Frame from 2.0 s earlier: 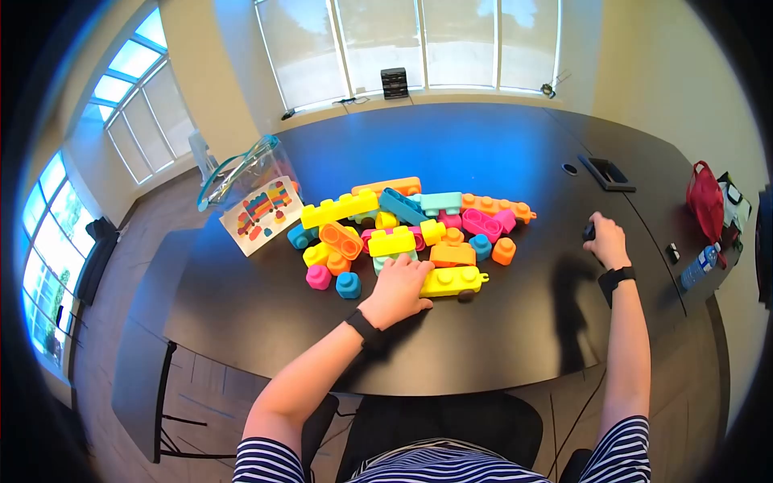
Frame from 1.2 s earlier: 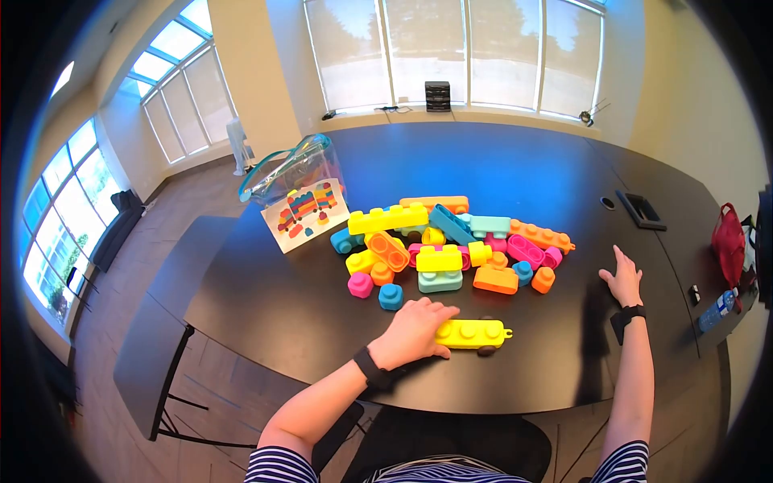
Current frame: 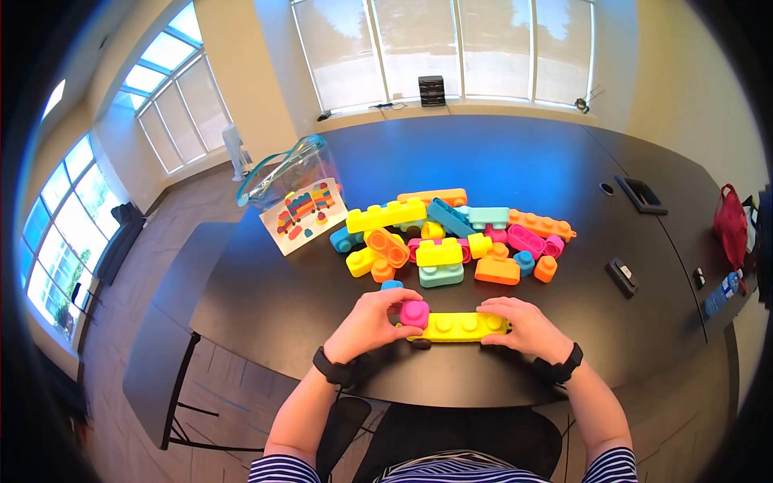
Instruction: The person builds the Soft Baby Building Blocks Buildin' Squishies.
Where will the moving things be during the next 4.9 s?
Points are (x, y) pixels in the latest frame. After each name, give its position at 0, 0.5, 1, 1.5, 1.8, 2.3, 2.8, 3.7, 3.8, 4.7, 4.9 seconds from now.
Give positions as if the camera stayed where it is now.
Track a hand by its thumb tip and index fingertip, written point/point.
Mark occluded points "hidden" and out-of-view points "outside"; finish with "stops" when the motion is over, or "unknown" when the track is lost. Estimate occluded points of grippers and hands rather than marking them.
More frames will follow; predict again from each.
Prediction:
yellow two-stud block: (440, 252) (440, 252) (439, 253) (480, 200) (508, 221) (507, 246) stops
pink three-stud block: (440, 245) (440, 245) (440, 245) (440, 245) (440, 245) (434, 250) (437, 231) (457, 322) (457, 322) (459, 324) (464, 325)
left hand: (421, 330)/(420, 300) (424, 337)/(418, 309) (425, 339)/(419, 310) (426, 343)/(419, 312) (424, 343)/(418, 310) (422, 344)/(417, 311) (423, 344)/(417, 310) (423, 342)/(414, 310) (423, 342)/(414, 310) (416, 343)/(413, 306) (375, 299)/(371, 269)
right hand: (483, 342)/(480, 310) (483, 341)/(483, 315) (467, 277)/(465, 249) (486, 219)/(491, 197) (515, 236)/(522, 219) (439, 253)/(442, 243) (444, 242)/(449, 223) (466, 334)/(446, 307) (465, 336)/(446, 310) (465, 336)/(447, 310) (473, 335)/(455, 310)

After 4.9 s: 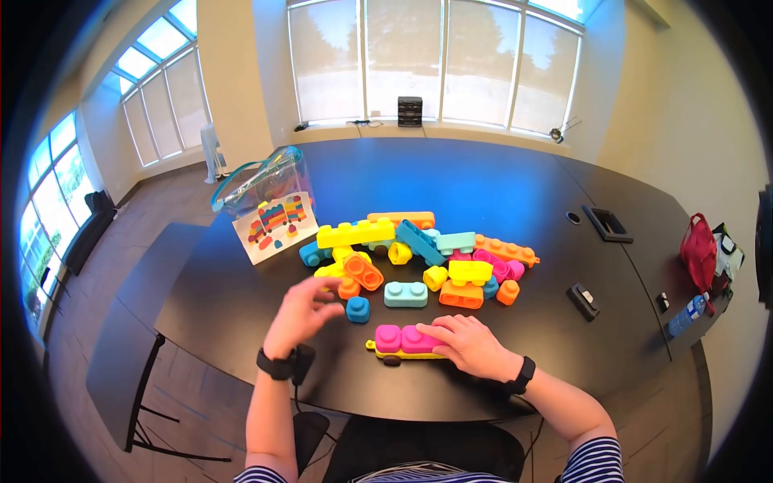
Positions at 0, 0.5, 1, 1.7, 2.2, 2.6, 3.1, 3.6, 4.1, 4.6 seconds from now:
pink one-stud block: (388, 338) (391, 338) (389, 338) (384, 333) (380, 335) (376, 336) (368, 334) stops
yellow one-stud block: (399, 254) (406, 254) (401, 248) (410, 327) (410, 333) (396, 332) (390, 331) stops
light blue two-stud block: (406, 295) (406, 295) (406, 295) (406, 295) (406, 295) (406, 295) (404, 294) (426, 285) (433, 327) (427, 329)
left hand: (342, 312)/(339, 283) (404, 269)/(400, 248) (403, 260)/(398, 238) (407, 343)/(418, 309) (411, 352)/(424, 319) (400, 352)/(410, 316) (393, 353)/(392, 315) (391, 352)/(387, 318) stops
right hand: (435, 351)/(419, 326) (438, 350)/(421, 326) (436, 349)/(420, 325) (434, 350)/(433, 304) (429, 349)/(428, 303) (427, 331)/(417, 297) (411, 303)/(402, 282) (442, 298)/(433, 273) (449, 340)/(436, 319) (444, 340)/(429, 322)

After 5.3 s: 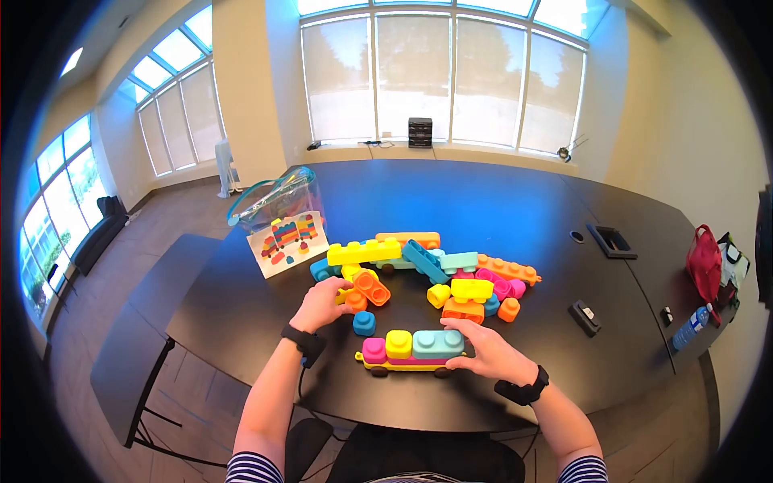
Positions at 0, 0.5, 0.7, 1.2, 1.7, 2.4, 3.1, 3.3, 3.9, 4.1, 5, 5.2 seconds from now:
yellow one-stud block: (399, 344) (395, 344) (394, 344) (397, 340) (397, 339) (398, 340) (392, 340) (385, 341) stops
light blue two-stud block: (437, 344) (436, 344) (434, 343) (439, 344) (438, 345) (438, 355) (429, 357) (423, 356) hidden hidden (420, 355) (420, 355)
orange one-stud block: (355, 302) (351, 297) (392, 301) (423, 335) (421, 335) (422, 336) (414, 338) stops
orange one-stud block: (508, 310) (508, 310) (508, 310) (508, 310) (508, 308) (451, 334) (442, 337) stops
long yellow four-stud block: (364, 252) (364, 252) (364, 252) (364, 252) (364, 252) (364, 252) (364, 252) (364, 252) (364, 253) (371, 259) (401, 281) (401, 281)
long orange four-stud block: (408, 239) (408, 239) (408, 239) (408, 239) (408, 239) (408, 239) (408, 239) (408, 239) (398, 242) (394, 244) (432, 245) (431, 243)
left hand: (352, 310)/(349, 285) (355, 308)/(349, 285) (399, 316)/(397, 285) (425, 353)/(434, 318) (424, 352)/(431, 318) (424, 358)/(432, 315) (418, 358)/(424, 318) (411, 359)/(414, 307) (338, 266)/(335, 245) (350, 267)/(350, 253) (373, 269)/(369, 254) (361, 290)/(358, 270)
right hand: (447, 361)/(443, 323) (446, 360)/(444, 328) (445, 359)/(444, 328) (445, 360)/(443, 327) (507, 310)/(515, 295) (452, 348)/(448, 314) (453, 292)/(447, 271) (420, 250)/(418, 225) (369, 237)/(379, 232) (378, 247)/(383, 242) (411, 261)/(417, 240) (416, 247)/(417, 232)

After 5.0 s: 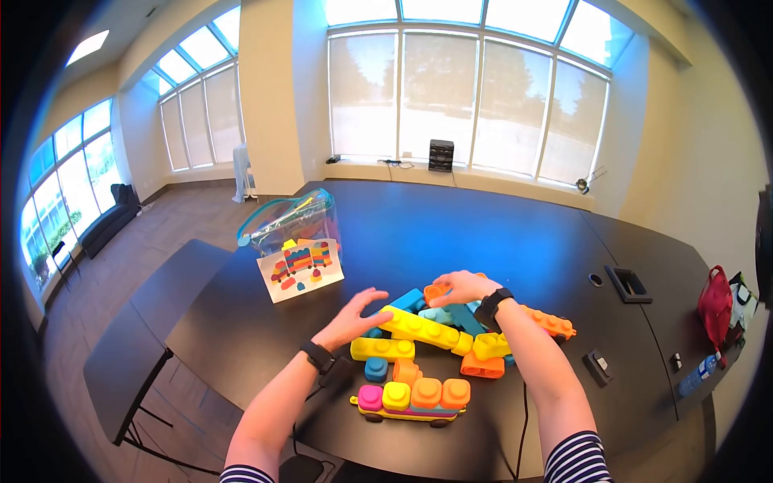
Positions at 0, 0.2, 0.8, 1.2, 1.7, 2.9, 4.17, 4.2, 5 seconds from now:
yellow wheeled train base: (407, 417) (407, 417) (418, 421) (406, 426) (351, 391) (361, 304) stops
pink three-stud block: (419, 414) (419, 414) (429, 418) (416, 422) (358, 383) (368, 296) stops
yellow one-stud block: (396, 395) (396, 395) (403, 403) (384, 405) (309, 366) (347, 283) stops
light blue two-stud block: (432, 411) (432, 411) (441, 411) (425, 417) (363, 370) (376, 285) stops
orange one-stud block: (425, 392) (425, 392) (434, 393) (414, 398) (330, 348) (365, 270) stops
orange one-stud block: (455, 394) (455, 394) (462, 389) (445, 397) (366, 342) (384, 267) stops
long yellow four-stud block: (419, 328) (419, 328) (419, 328) (419, 328) (421, 330) (480, 398) (494, 384) (494, 384) (484, 372)
light blue wheeled train base: (438, 315) (438, 315) (438, 315) (438, 315) (438, 315) (438, 315) (466, 321) (467, 322) (453, 429)
left hand: (390, 316)/(387, 297) (379, 345)/(376, 321) (401, 429)/(399, 391) (384, 430)/(387, 393) (329, 398)/(322, 355) (347, 314)/(344, 270) (427, 337)/(427, 304) (427, 336)/(427, 303) (378, 425)/(387, 390)
right hand: (431, 308)/(437, 284) (438, 296)/(440, 278) (452, 334)/(448, 309) (469, 348)/(465, 322) (438, 364)/(435, 332) (498, 405)/(485, 388) (510, 395)/(510, 373) (510, 395)/(510, 373) (497, 386)/(502, 361)

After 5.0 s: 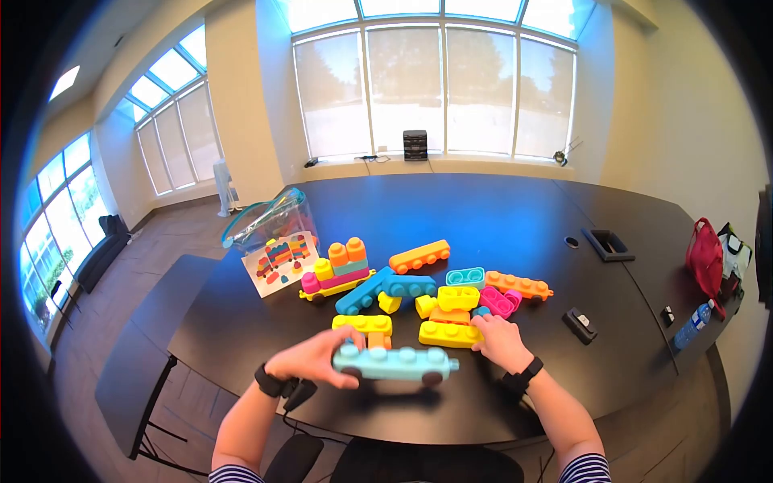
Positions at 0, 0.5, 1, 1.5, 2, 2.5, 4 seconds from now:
long orange four-stud block: (419, 256) (419, 256) (412, 252) (410, 258) (421, 235) (408, 340) (409, 377)
light blue wheeled train base: (394, 363) (395, 369) (387, 368) (383, 365) (390, 377) (400, 383) (407, 392)
left hand: (355, 387)/(359, 353) (369, 395)/(369, 363) (365, 392)/(370, 366) (365, 391)/(366, 358) (366, 397)/(372, 363) (373, 401)/(374, 363) (384, 394)/(387, 363)
right hand: (474, 348)/(475, 324) (473, 322)/(482, 302) (430, 254)/(416, 239) (421, 267)/(415, 255) (415, 239)/(427, 197) (420, 342)/(440, 303) (438, 386)/(437, 369)

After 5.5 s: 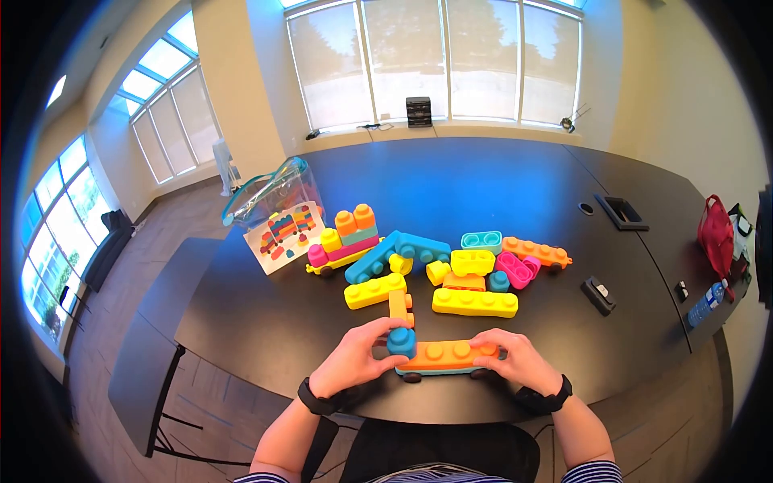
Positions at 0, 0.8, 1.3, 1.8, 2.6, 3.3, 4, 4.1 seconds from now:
long orange four-stud block: (443, 355) (435, 355) (427, 355) (421, 355) (419, 354) (413, 365) stops
light blue wheeled train base: (442, 372) (434, 373) (426, 372) (420, 373) stops
dark blue one-stud block: (401, 343) (394, 350) (384, 349) stops
yellow three-stud block: (374, 290) (374, 290) (374, 290) (374, 290) (374, 270) (421, 348) stops
left hand: (406, 360)/(410, 325) (403, 371)/(400, 338) (398, 367)/(390, 338) (392, 368)/(385, 340) stops
right hand: (474, 361)/(474, 344) (464, 362)/(464, 345) (453, 364)/(452, 344) (416, 292)/(411, 276) (386, 283)/(379, 257) (437, 360)/(418, 329) stops

